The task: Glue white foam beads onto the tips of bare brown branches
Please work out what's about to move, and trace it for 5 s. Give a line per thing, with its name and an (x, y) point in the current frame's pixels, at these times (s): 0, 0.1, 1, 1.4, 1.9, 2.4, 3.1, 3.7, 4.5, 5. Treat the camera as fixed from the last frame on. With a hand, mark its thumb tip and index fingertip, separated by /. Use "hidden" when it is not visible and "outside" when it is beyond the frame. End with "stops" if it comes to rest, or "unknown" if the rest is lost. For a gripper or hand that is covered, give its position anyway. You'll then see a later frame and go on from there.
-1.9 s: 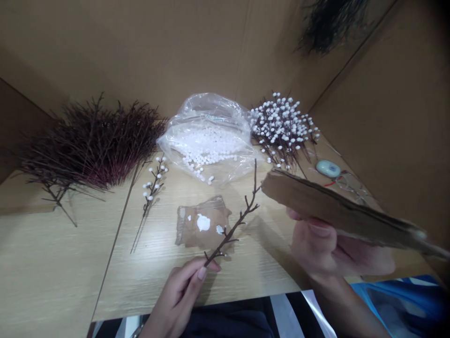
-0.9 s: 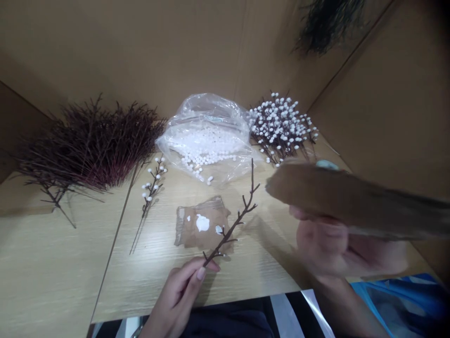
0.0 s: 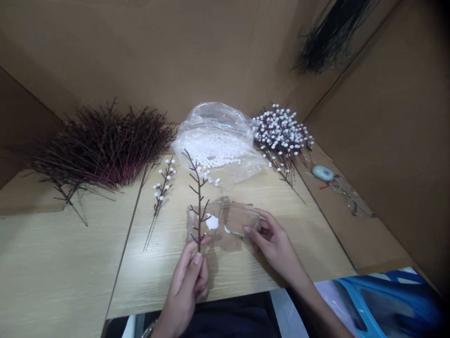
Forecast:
brown branch: (200, 202) (202, 202) (173, 168) (197, 161) (193, 176) (196, 191) stops
white foam bead: hidden hidden hidden hidden (213, 211) (187, 220) (181, 220) (180, 222) stops
left hand: (200, 250)/(206, 241) (200, 251)/(206, 243) (155, 213)/(167, 214) (186, 193)/(192, 200) (176, 214)/(179, 223) (174, 226)/(169, 237) (175, 225)/(177, 235) (176, 226)/(179, 232) stops
right hand: (247, 226)/(250, 210) (249, 227)/(256, 205) (211, 176)/(205, 179) (204, 173)/(205, 173) (211, 213)/(214, 207) (187, 223)/(187, 217) (182, 222)/(180, 217) (182, 224)/(178, 218) stops

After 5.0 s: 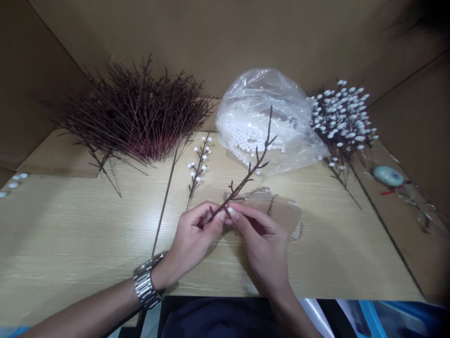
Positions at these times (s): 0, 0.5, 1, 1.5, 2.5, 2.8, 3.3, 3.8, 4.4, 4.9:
brown branch: (247, 177) (240, 176) (240, 170) (240, 170) (242, 163) (241, 165) (255, 174) (255, 178) (259, 183) (260, 184)
white foam bead: (230, 210) (230, 208) (229, 205) (228, 209) (221, 188) (217, 191) (222, 200) (223, 202) stops
white foam bead: hidden hidden hidden (286, 141) hidden hidden (255, 197) (245, 201) (245, 204) (243, 205)
left hand: (227, 212)/(229, 221) (226, 209)/(221, 222) (224, 207)/(216, 221) (222, 209)/(221, 218) (223, 204)/(225, 209) (223, 204)/(224, 208) (231, 214)/(232, 223) (231, 216)/(233, 222) (234, 217)/(236, 225) (236, 216)/(238, 226)
right hand: (231, 212)/(229, 205) (277, 185)/(271, 179) (253, 167)/(248, 169) (286, 144)/(281, 142) (303, 107)/(300, 109) (336, 105)/(325, 97) (253, 201)/(247, 193) (248, 202)/(245, 196) (246, 205)/(242, 199) (245, 207)/(240, 200)

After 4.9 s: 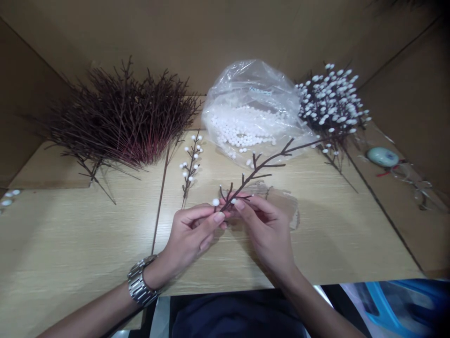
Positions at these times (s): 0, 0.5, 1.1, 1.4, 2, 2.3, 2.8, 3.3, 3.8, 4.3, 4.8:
brown branch: (249, 178) (244, 176) (250, 179) (246, 176) (252, 175) (257, 184) (248, 194) (246, 203) (226, 188) (213, 178) (219, 182)
white foam bead: (216, 202) (215, 200) (217, 204) (214, 201) (218, 202) (228, 205) (217, 220) (211, 229) (202, 226) (195, 216) (200, 219)
white foam bead: (234, 201) (233, 201) (236, 203) (232, 202) (235, 203) (241, 211) (223, 219) hidden hidden hidden hidden
white foam bead: hidden hidden hidden hidden hidden hidden hidden hidden (256, 204) (238, 209) (227, 212)
left hand: (227, 213)/(230, 223) (224, 212)/(230, 216) (224, 218)/(230, 223) (223, 215)/(228, 222) (228, 216)/(230, 221) (222, 209)/(230, 220) (230, 243)/(222, 206) (220, 219)/(218, 227) (216, 215)/(214, 223) (214, 209)/(213, 215) (217, 211)/(214, 220)
right hand: (236, 203)/(231, 196) (235, 203)/(231, 198) (260, 160)/(253, 157) (247, 149)/(241, 151) (338, 138)/(337, 124) (352, 130)/(347, 138) (314, 115)/(306, 132) (277, 122)/(281, 138) (255, 207)/(254, 194) (238, 214)/(236, 205) (231, 217)/(225, 209)

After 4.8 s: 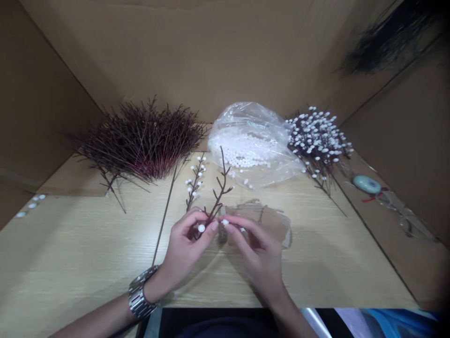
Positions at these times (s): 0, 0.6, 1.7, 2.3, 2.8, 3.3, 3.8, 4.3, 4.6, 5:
brown branch: (219, 197) (221, 202) (222, 203) (237, 216) (246, 217) (235, 228) (220, 230) (213, 227) (212, 222) (216, 221)
white foam bead: (202, 228) (204, 232) (205, 230) (212, 244) (217, 234) (218, 235) (208, 237) (207, 235) (207, 235) (209, 231)
white foam bead: (225, 223) (224, 223) (223, 224) (234, 243) (241, 245) (244, 254) (233, 240) (232, 237) (232, 236) (233, 233)
left hand: (217, 222)/(213, 230) (217, 224)/(215, 233) (218, 224)/(218, 231) (229, 238)/(220, 250) (226, 256)/(230, 232) (221, 247)/(219, 214) (223, 244)/(220, 242) (225, 240)/(221, 243) (224, 239)/(218, 241) (225, 234)/(221, 238)
right hand: (228, 228)/(223, 219) (227, 233)/(221, 223) (228, 231)/(219, 222) (250, 174)/(246, 172) (269, 168)/(269, 175) (250, 170)/(261, 179) (217, 181)/(229, 189) (206, 184)/(207, 183) (253, 171)/(247, 172) (243, 171)/(237, 173)

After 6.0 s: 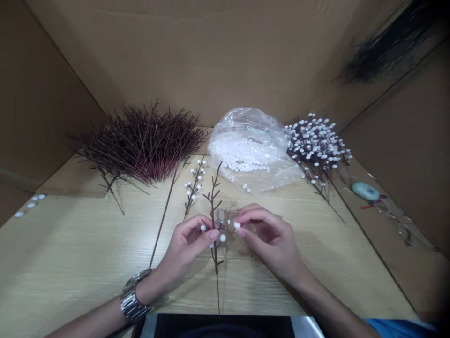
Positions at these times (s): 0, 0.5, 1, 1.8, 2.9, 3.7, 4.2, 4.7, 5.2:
white foam bead: (203, 227) (198, 228) (198, 229) (198, 232) (195, 231) (199, 235) stops
white foam bead: (237, 225) (226, 230) (225, 230) (223, 232) hidden (227, 227) (226, 230) stops
left hand: (218, 230)/(215, 234) (217, 229)/(213, 234) (218, 231)/(213, 236) (219, 234)/(215, 238) (215, 232)/(212, 237) (221, 237)/(212, 246) stops
right hand: (236, 230)/(236, 223) (230, 236)/(222, 228) (229, 237)/(223, 227) (228, 241)/(220, 231) (240, 172)/(238, 172) (229, 229)/(228, 222) (226, 231)/(226, 226) stops

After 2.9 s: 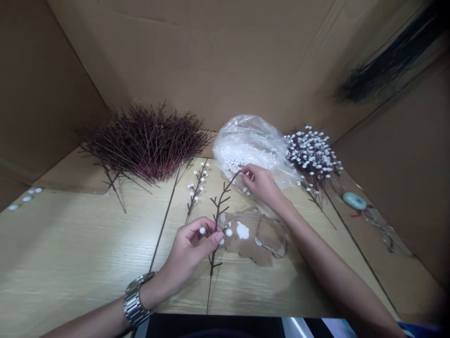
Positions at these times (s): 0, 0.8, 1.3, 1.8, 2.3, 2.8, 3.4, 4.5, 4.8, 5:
brown branch: (217, 222) (221, 228) (220, 228) (221, 227) (221, 228) (221, 229) (221, 227) (229, 235) (235, 238) (239, 243)
white foam bead: (202, 230) (206, 234) (205, 234) (206, 232) (206, 232) (206, 232) (206, 233) (214, 240) (215, 244) (218, 248)
white foam bead: (221, 241) (224, 248) (223, 249) (222, 248) (222, 248) (222, 249) (223, 249) (229, 261) (231, 265) (234, 272)
white foam bead: (229, 232) (232, 239) (232, 239) (231, 238) (231, 238) (231, 239) (232, 240) (239, 254) (241, 259) (243, 267)
white foam bead: hidden (234, 227) (232, 230) (231, 230) (230, 230) (230, 232) (230, 234) (236, 246) (238, 251) (241, 258)
left hand: (223, 231)/(219, 236) (227, 237)/(218, 245) (228, 236)/(217, 243) (229, 234)/(216, 244) (228, 234)/(215, 245) (228, 235)/(214, 244) (228, 236)/(216, 244) (234, 249)/(222, 253) (237, 255)/(225, 256) (241, 262)/(226, 261)
right hand: (244, 176)/(241, 176) (235, 229)/(234, 223) (233, 231)/(232, 226) (233, 231)/(231, 227) (233, 232)/(231, 226) (231, 232)/(231, 228) (254, 201)/(252, 202) (279, 193)/(273, 194) (276, 203)/(271, 202) (276, 204)/(270, 205)

